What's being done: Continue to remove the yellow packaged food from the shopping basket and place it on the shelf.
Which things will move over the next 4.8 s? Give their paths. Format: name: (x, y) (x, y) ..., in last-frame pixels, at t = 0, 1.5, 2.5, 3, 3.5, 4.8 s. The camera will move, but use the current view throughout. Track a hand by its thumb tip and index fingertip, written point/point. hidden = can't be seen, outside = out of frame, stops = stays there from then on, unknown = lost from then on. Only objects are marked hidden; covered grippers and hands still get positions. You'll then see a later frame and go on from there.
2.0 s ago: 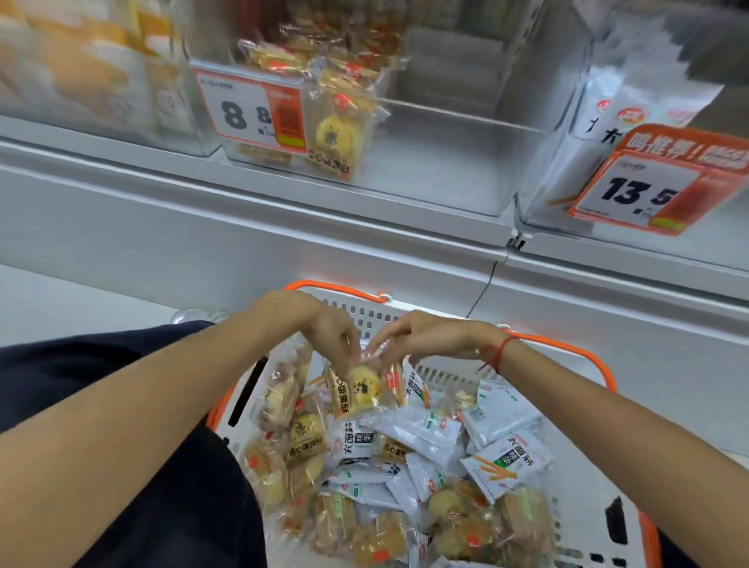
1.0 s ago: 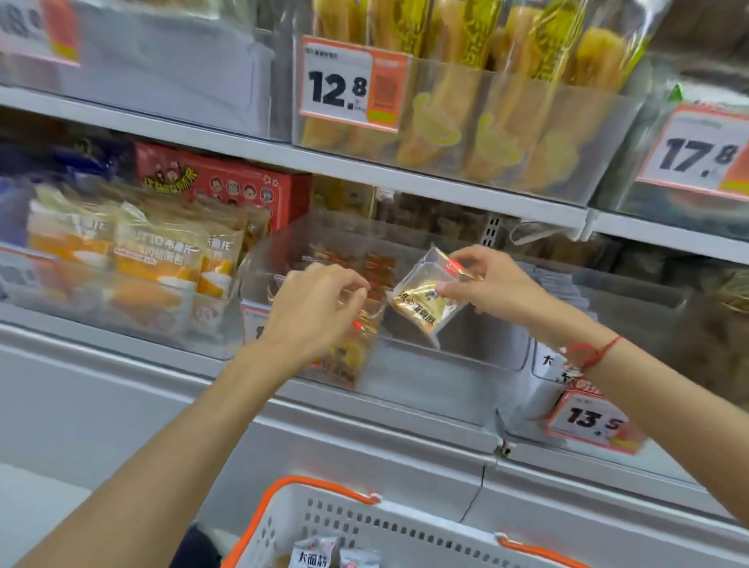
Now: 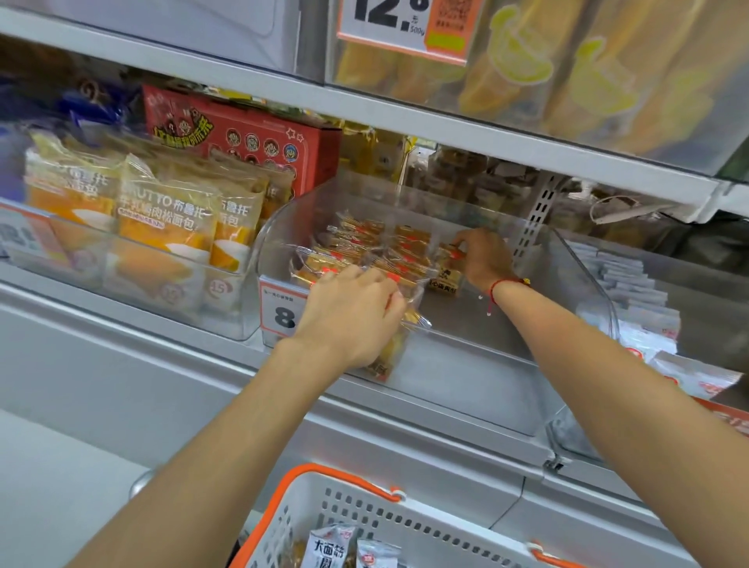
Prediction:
yellow pastry in clear wrapper: outside outside outside outside outside (484, 277)
left hand: (395, 281)/(394, 289) (363, 523)/(360, 519) outside outside outside (391, 292)/(383, 302)
right hand: (451, 253)/(452, 253) (432, 524)/(422, 508) outside outside outside (497, 266)/(512, 253)

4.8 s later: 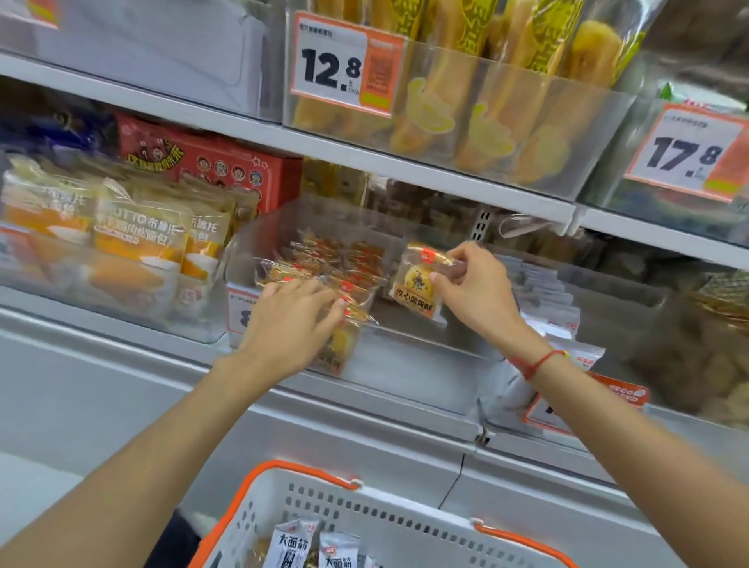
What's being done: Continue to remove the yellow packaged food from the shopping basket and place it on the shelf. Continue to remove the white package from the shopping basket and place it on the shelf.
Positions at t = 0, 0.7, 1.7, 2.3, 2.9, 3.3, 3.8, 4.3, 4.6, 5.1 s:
yellow pastry in clear wrapper: (419, 281) (403, 289) stops
white spicy-strip snack packet: hidden hidden hidden outside outside (471, 448) (684, 344) (572, 337) (562, 342) (577, 347)
left hand: (342, 295)/(337, 305) (344, 291)/(346, 298) (381, 315)/(377, 313) outside outside (462, 447)/(471, 431) (516, 314)/(509, 289) (510, 313)/(503, 306) (510, 313)/(504, 306) (517, 319)/(518, 301)
right hand: (430, 273)/(442, 262) (412, 288)/(411, 300) (412, 298)/(415, 293) outside (407, 543)/outside (470, 456)/(458, 443) (668, 352)/(652, 356) (564, 365)/(567, 358) (548, 364)/(560, 357) (619, 336)/(619, 329)

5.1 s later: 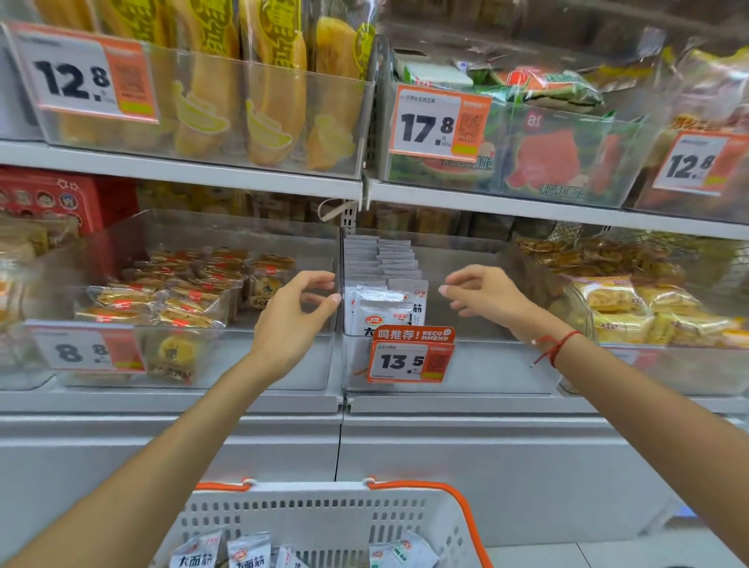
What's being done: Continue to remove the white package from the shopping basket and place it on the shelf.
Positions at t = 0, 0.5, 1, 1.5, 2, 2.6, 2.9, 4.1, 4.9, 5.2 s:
white spicy-strip snack packet: outside outside outside outside (357, 432) (464, 266) (412, 303) stops
white spicy-strip snack packet: (401, 553) (401, 553) (401, 553) (401, 553) (401, 553) (401, 553) (401, 553) (401, 553) outside outside
left hand: (339, 292)/(338, 276) (315, 449)/(321, 458) outside outside (343, 432)/(351, 429) (393, 302)/(391, 287) (378, 291)/(379, 285) (358, 318)/(363, 284) outside outside
right hand: (437, 288)/(442, 282) (378, 492)/(378, 501) outside outside (384, 422)/(392, 412) (465, 273)/(463, 268) (415, 319)/(422, 318) (424, 321)/(426, 327) outside/(382, 561) outside

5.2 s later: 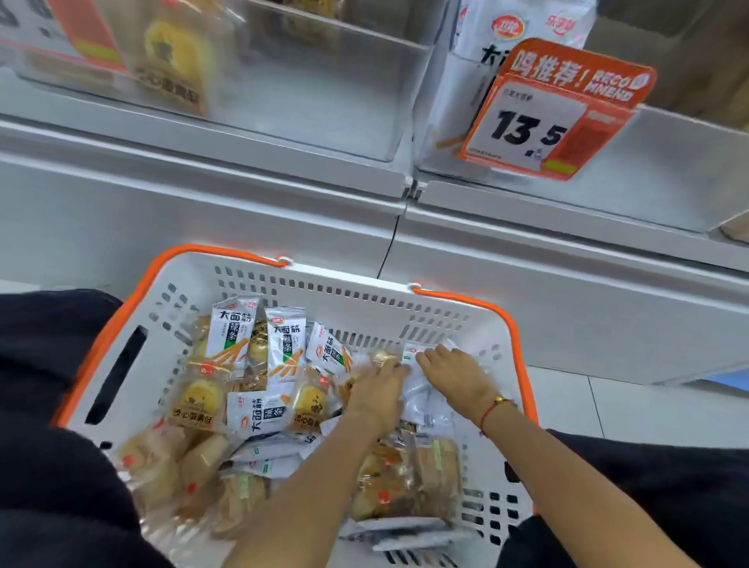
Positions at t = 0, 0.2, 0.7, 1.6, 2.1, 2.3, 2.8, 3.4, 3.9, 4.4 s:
white spicy-strip snack packet: (419, 381) (418, 376) (431, 297) outside (567, 49) (568, 48) (564, 39) stops
white spicy-strip snack packet: (456, 418) (456, 418) (456, 418) (456, 418) (456, 418) (456, 418) (456, 418) (456, 418) (415, 389) (420, 373)
left hand: (398, 397)/(406, 363) (406, 377)/(402, 363) (414, 316)/(409, 313) outside outside outside outside (385, 286)/(399, 272) (371, 400)/(380, 402) (406, 409)/(401, 378)
right hand: (468, 410)/(441, 377) (431, 380)/(422, 369) (442, 278)/(457, 287) (607, 25)/(612, 14) (539, 100)/(557, 115) (544, 80)/(547, 94) outside (465, 316)/(457, 320) (418, 383)/(430, 379) (404, 372)/(416, 380)

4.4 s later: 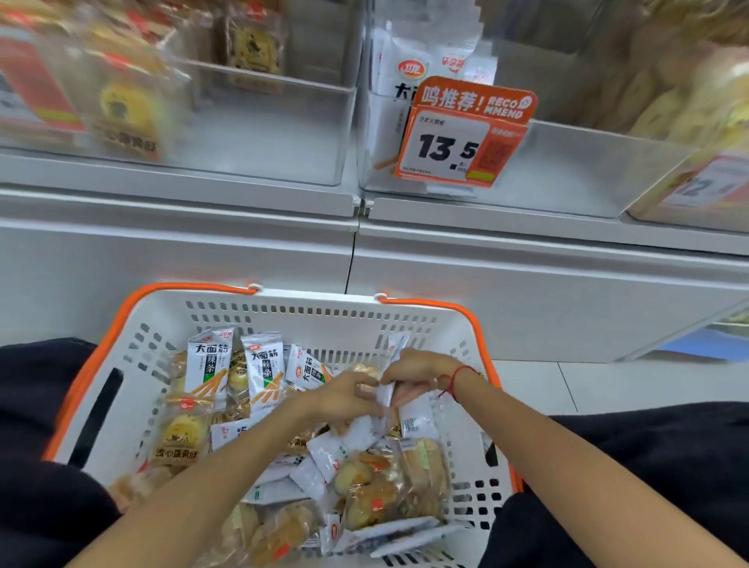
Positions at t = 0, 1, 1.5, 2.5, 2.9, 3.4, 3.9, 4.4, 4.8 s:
white spicy-strip snack packet: (392, 375) (488, 63) (523, 11) (465, 81) (483, 74) stops
white spicy-strip snack packet: (419, 417) (419, 417) (419, 417) (419, 417) (419, 417) (419, 417) (406, 380) (402, 401) (370, 402)
left hand: (386, 413)/(380, 385) (397, 178)/(412, 135) (350, 102)/(364, 20) (353, 109)/(362, 35) (358, 82)/(368, 22) (331, 320)/(343, 312) (347, 419)/(351, 407) (345, 413)/(351, 394) (346, 388)/(335, 366)
right hand: (381, 379)/(393, 384) (447, 129)/(439, 121) (501, 76)/(497, 68) (473, 109)/(480, 131) (512, 41)/(519, 39) (405, 350)/(406, 357) (391, 409)/(405, 379) (401, 405)/(415, 379) (371, 389)/(385, 393)

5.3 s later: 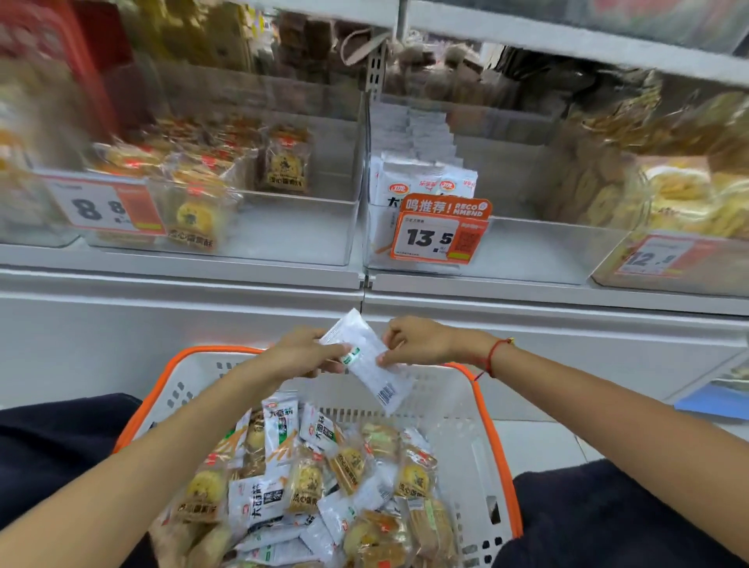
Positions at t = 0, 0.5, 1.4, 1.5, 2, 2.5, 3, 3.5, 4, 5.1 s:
white spicy-strip snack packet: (366, 360) (435, 274) (484, 161) (478, 169) (468, 188) (455, 193) (464, 184) stops
white spicy-strip snack packet: (349, 505) (349, 505) (349, 505) (349, 505) (349, 505) (349, 505) (349, 505) (349, 505) (349, 505) (348, 475)
left hand: (354, 344)/(355, 345) (396, 279)/(378, 254) (465, 154)/(445, 163) (460, 166)/(442, 171) (455, 161)/(447, 171) (445, 169)/(444, 167) (459, 140)/(469, 133) (391, 255)/(401, 257) (328, 414)/(337, 414) (337, 462)/(327, 466)
right hand: (375, 364)/(386, 356) (435, 289)/(414, 290) (477, 187)/(472, 181) (468, 205)/(474, 204) (459, 195)/(464, 188) (463, 205)/(470, 207) (490, 159)/(492, 160) (445, 273)/(443, 274) (374, 434)/(373, 441) (367, 470)/(367, 467)

